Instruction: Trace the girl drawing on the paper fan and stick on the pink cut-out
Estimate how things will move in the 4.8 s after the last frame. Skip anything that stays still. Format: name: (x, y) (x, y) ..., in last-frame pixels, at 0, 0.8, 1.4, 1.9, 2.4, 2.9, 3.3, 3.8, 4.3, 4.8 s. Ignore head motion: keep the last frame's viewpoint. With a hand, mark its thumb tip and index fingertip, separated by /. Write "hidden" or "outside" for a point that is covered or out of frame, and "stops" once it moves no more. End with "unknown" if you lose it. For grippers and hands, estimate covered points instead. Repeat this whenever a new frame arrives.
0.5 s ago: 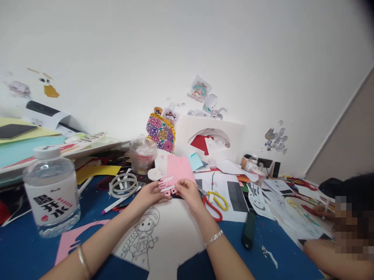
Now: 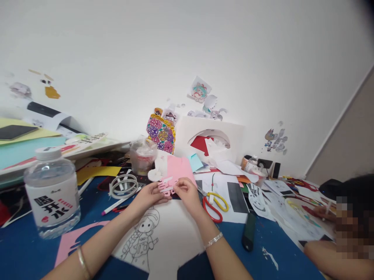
left hand: (170, 195)/(168, 185) (169, 188)/(167, 178) (166, 187)/(167, 186) (169, 191)/(168, 182) (169, 190)/(169, 183) (169, 191)/(169, 184) (169, 188)/(168, 181) (169, 187)/(162, 176) (168, 186)/(166, 190) (171, 189)/(170, 193)
right hand: (175, 187)/(176, 188) (170, 197)/(165, 196) (181, 180)/(180, 183) (176, 183)/(176, 185) (176, 184)/(177, 186) (176, 184)/(178, 185) (177, 184)/(179, 185) (180, 183)/(185, 177) (178, 186)/(179, 179) (171, 189)/(167, 188)

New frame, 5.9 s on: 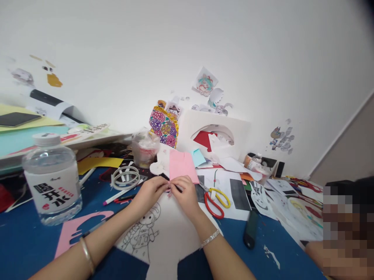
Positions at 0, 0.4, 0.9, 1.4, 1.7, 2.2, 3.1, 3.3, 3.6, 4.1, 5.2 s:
pink paper cut-out: (169, 188) (169, 187) (168, 186) (170, 188) (169, 187) (169, 185) (168, 184) (168, 183) (170, 182) (173, 178) (169, 186)
left hand: (169, 185)/(170, 191) (169, 186)/(171, 190) (167, 186)/(170, 189) (169, 186)/(169, 191) (169, 186)/(170, 189) (169, 186)/(171, 188) (169, 178)/(166, 183) (168, 178)/(166, 181) (168, 178)/(167, 180) (173, 182)/(169, 188) (171, 186)/(167, 193)
right hand: (172, 184)/(167, 186) (172, 184)/(168, 186) (172, 185)/(168, 184) (175, 185)/(170, 187) (173, 185)/(169, 185) (174, 185)/(169, 186) (197, 178)/(195, 182) (192, 177)/(191, 180) (173, 183)/(178, 172) (176, 182)/(178, 174) (173, 186)/(169, 189)

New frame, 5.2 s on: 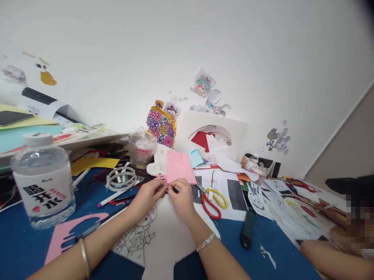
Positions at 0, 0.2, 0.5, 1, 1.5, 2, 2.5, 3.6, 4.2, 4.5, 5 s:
pink paper cut-out: (167, 187) (167, 185) (170, 182) (168, 181) (167, 180) (166, 181) (167, 184) (168, 185) (169, 186) (168, 189) (167, 203)
left hand: (168, 187)/(164, 194) (168, 186)/(165, 193) (170, 184)/(168, 188) (170, 184)/(167, 187) (169, 181)/(166, 185) (168, 181)/(165, 187) (168, 191)/(170, 190) (167, 178)/(161, 184) (170, 183)/(164, 177) (166, 190)/(163, 181) (161, 204)/(164, 194)
right hand: (170, 187)/(167, 190) (171, 186)/(168, 187) (180, 180)/(177, 181) (175, 181)/(175, 183) (192, 175)/(188, 176) (188, 178)/(188, 183) (169, 183)/(168, 186) (174, 185)/(179, 190) (173, 186)/(178, 191) (173, 192)/(175, 194) (175, 204)/(179, 206)

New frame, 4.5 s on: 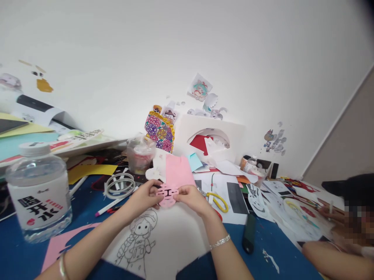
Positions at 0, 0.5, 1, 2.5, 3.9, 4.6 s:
pink paper cut-out: (168, 195) (168, 209) (171, 217) (169, 229) stops
left hand: (166, 196)/(162, 186) (162, 211)/(165, 200) (163, 218)/(165, 209) (160, 226)/(160, 226) (162, 221)/(159, 221) (161, 216)/(160, 218)
right hand: (173, 197)/(176, 200) (176, 210)/(180, 212) (180, 220)/(187, 219) (180, 231)/(183, 231) (178, 225)/(178, 226) (179, 223)/(178, 225)

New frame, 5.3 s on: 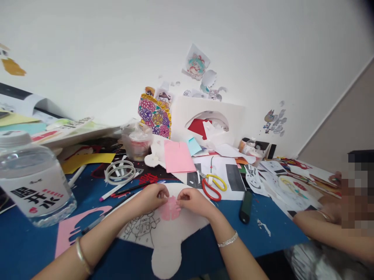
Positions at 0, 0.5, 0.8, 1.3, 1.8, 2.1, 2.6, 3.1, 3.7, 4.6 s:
left hand: (165, 200)/(167, 199) (166, 203)/(166, 205) (168, 204)/(167, 206) (164, 219)/(169, 204) (170, 215)/(168, 219) (175, 212)/(167, 219) (168, 217)/(173, 205) (166, 220)/(171, 207) (161, 205)/(163, 206) (155, 195)/(149, 195)
right hand: (180, 204)/(178, 205) (178, 206)/(176, 205) (176, 215)/(177, 210) (176, 213)/(182, 212) (177, 213)/(183, 212) (178, 214)/(178, 212) (178, 214)/(184, 214) (178, 213)/(184, 213) (177, 210)/(180, 213) (185, 186)/(186, 193)

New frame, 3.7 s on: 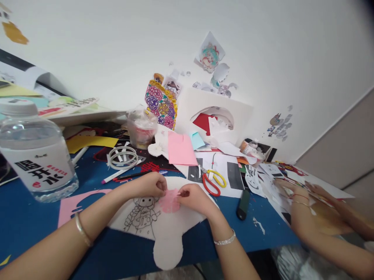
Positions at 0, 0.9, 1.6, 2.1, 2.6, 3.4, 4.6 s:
pink paper cut-out: (170, 201) (172, 203) (180, 161) (186, 153) (190, 158) (202, 168) (206, 179)
white paper fan with girl drawing: (168, 212) (167, 212) (175, 164) (179, 152) (181, 156) hidden (172, 171)
left hand: (163, 194)/(164, 194) (156, 184)/(150, 183) (137, 137)/(135, 145) (184, 178)/(179, 174) (183, 180)/(179, 177) unknown
right hand: (177, 200)/(180, 203) (187, 178)/(187, 185) (218, 163)/(213, 166) (215, 164)/(215, 160) (198, 165)/(204, 156) (202, 170)/(206, 165) (218, 177)/(205, 176)

